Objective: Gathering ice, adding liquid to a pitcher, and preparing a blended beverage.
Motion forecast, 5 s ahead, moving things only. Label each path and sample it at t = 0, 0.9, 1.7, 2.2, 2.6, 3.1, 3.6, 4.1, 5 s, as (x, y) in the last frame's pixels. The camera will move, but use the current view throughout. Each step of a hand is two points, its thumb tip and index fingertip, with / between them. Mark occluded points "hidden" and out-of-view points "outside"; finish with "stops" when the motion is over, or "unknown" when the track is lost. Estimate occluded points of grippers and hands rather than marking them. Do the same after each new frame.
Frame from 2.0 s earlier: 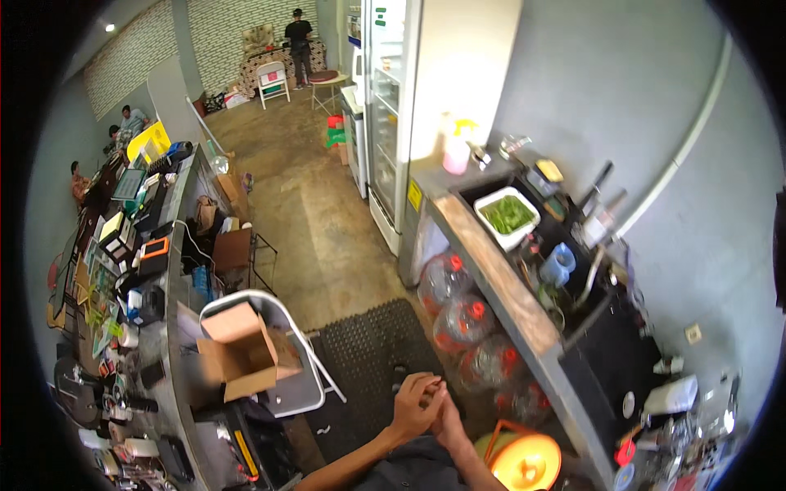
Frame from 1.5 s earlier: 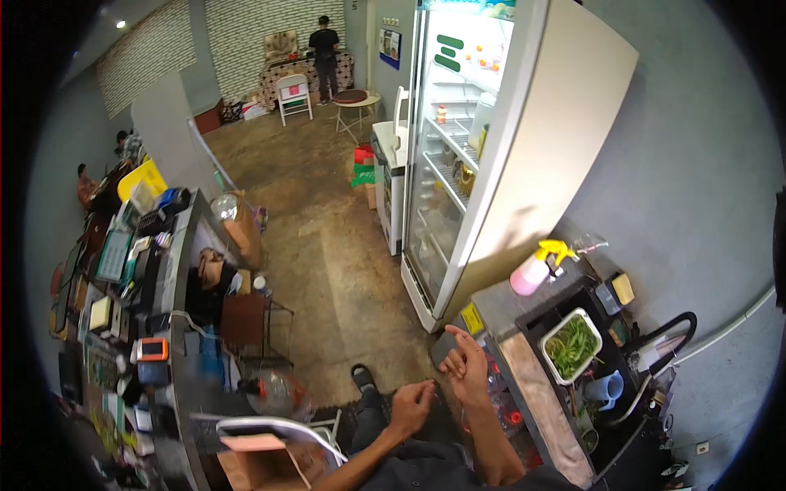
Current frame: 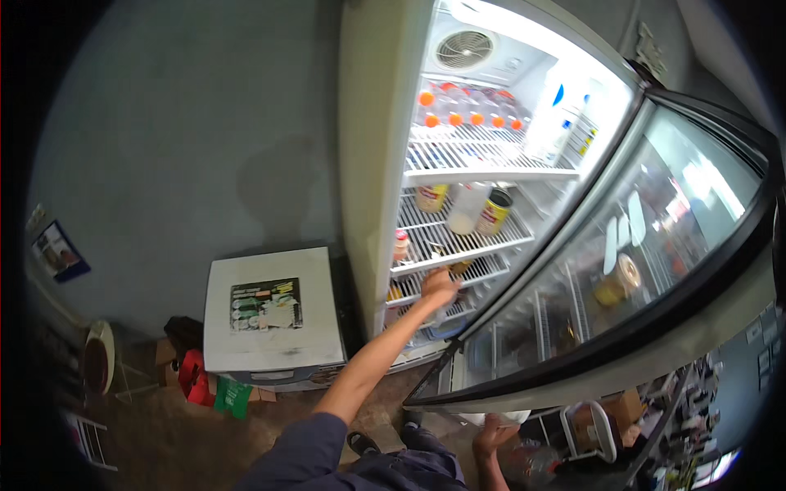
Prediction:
gold metal pitcher: (459, 264) (351, 384) (585, 325) (622, 271) (610, 228) (588, 203) (591, 196) stops
glass fridge door: (602, 276) (515, 239) (433, 183) (433, 183) hidden hidden hidden hidden hidden
black faucet lever: hidden hidden hidden hidden hidden (528, 189) (545, 176) stops
left hand: (465, 283)/(450, 273) (332, 397)/(339, 406) (536, 354)/(538, 358) (585, 308)/(588, 313) (577, 257)/(578, 263) (527, 207)/(524, 191) (561, 195)/(556, 194) (577, 192)/(570, 180) (577, 211)/(564, 208)
right hand: (497, 412)/(500, 407) (453, 386)/(442, 380) (567, 357)/(580, 330) (594, 299)/(604, 284) (589, 253)/(593, 243) (573, 225)/(568, 216) stops

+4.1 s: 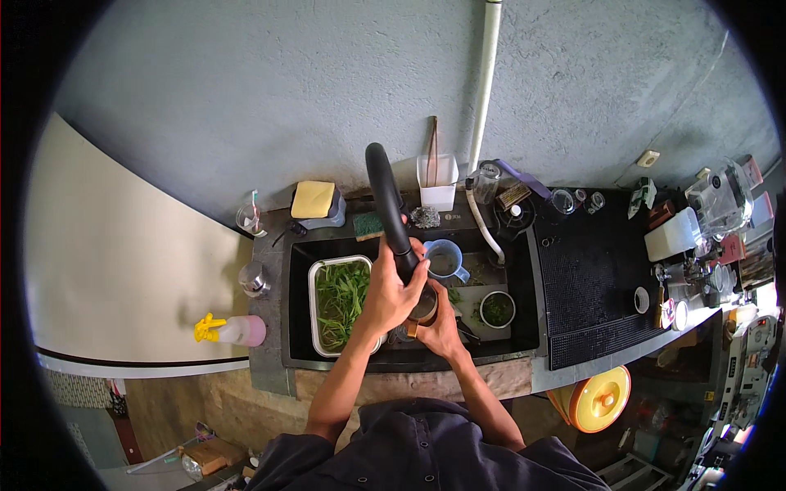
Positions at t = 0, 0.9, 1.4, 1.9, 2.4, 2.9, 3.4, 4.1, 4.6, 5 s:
left hand: (425, 261)/(406, 222) (408, 308)/(399, 280) (437, 338)/(404, 287) (436, 338)/(403, 289) (437, 339)/(402, 290) (436, 339)/(402, 290) (436, 340)/(403, 291) (438, 341)/(404, 291) (443, 352)/(404, 295) (442, 350)/(405, 294)

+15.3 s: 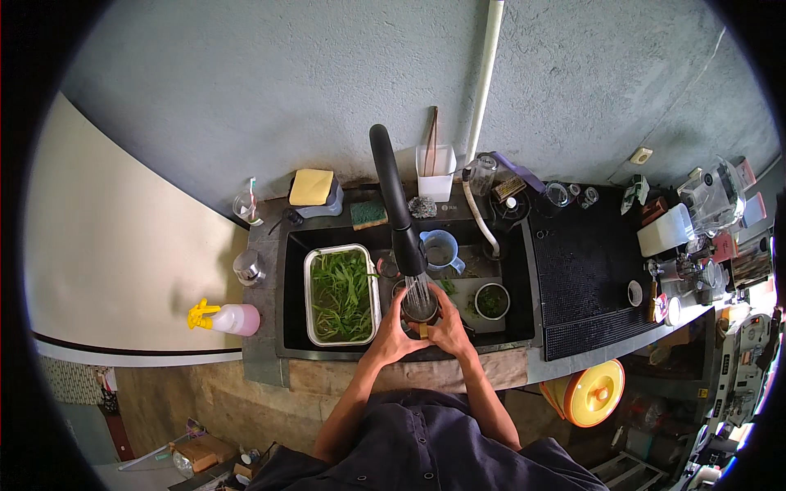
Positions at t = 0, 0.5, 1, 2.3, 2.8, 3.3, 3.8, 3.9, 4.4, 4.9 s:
gold metal pitcher: (419, 307) (417, 294) stops
left hand: (432, 340)/(407, 286) (431, 328)/(399, 272) (431, 330)/(398, 270) (429, 331)/(401, 264) (369, 189)/(360, 177) (363, 185)/(364, 183) stops

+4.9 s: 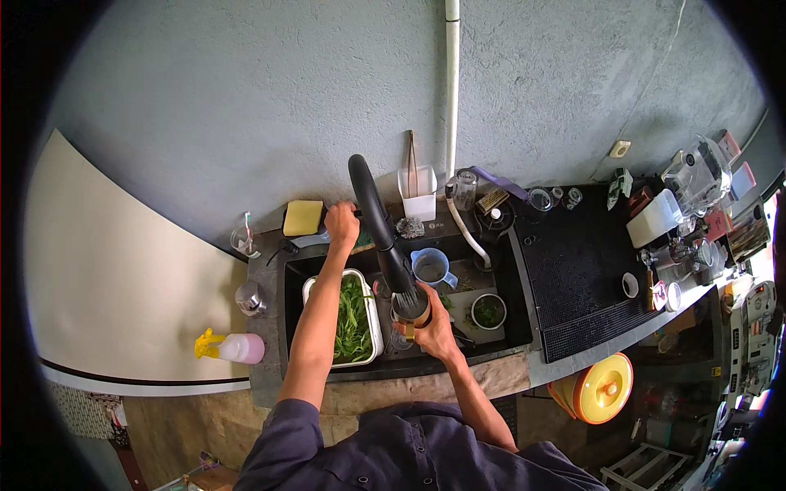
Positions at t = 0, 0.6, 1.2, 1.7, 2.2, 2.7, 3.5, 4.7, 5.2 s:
gold metal pitcher: (410, 309) (410, 310) (419, 310) (477, 399) (539, 480) (632, 484) (725, 385) (737, 305) (742, 299)
left hand: (349, 215)/(352, 210) (347, 216)/(350, 209) (362, 271)/(361, 261) (460, 408)/(470, 378) outside/(554, 465) (638, 471)/(637, 470) (736, 330)/(732, 331) (754, 287)/(752, 285) (753, 290)/(751, 287)
right hand: (395, 326)/(418, 283) (396, 325)/(417, 283) (403, 330)/(427, 288) (450, 407)/(497, 378) (515, 477)/(553, 469) (622, 483)/(642, 475) (720, 382)/(728, 378) (735, 304)/(736, 301) (739, 293)/(743, 297)

